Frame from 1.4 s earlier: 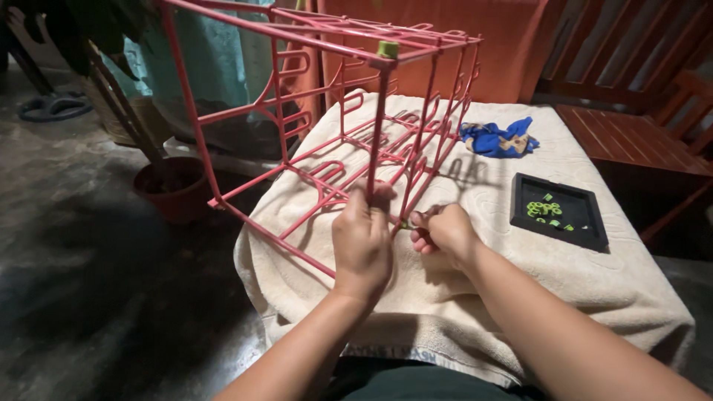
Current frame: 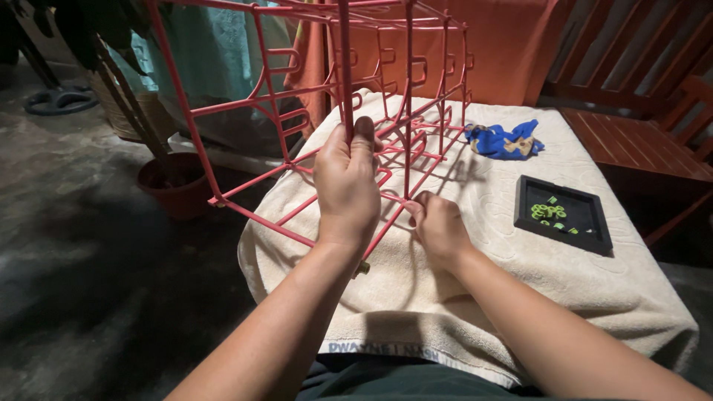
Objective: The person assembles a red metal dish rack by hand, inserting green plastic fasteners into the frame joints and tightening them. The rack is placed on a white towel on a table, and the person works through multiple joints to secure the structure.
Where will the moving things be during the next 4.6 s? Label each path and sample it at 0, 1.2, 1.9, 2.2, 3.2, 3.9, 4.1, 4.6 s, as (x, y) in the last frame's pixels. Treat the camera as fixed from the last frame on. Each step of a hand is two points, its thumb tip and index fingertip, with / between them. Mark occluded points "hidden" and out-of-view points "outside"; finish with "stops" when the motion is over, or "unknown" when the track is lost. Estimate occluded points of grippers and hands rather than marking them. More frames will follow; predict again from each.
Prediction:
left hand: (363, 127)/(376, 144) (374, 148)/(385, 156) (380, 158)/(390, 170) (381, 151)/(390, 165) (383, 164)/(389, 181) stops
right hand: (406, 199)/(411, 216) (410, 201)/(410, 209) (405, 206)/(410, 205) (406, 203)/(405, 212) (410, 204)/(408, 204) (403, 211)/(404, 204) stops

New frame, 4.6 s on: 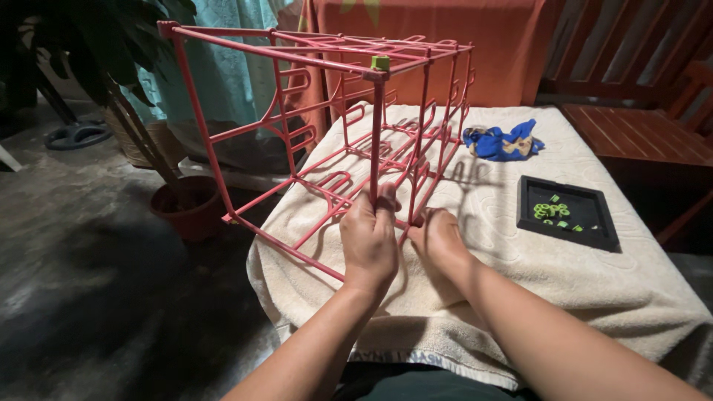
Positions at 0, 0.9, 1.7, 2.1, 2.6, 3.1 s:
right hand: (409, 229)/(411, 230) (413, 232)/(418, 229) (415, 232)/(417, 230) (414, 235)/(416, 230) (416, 237)/(423, 232) (519, 206)/(528, 199)

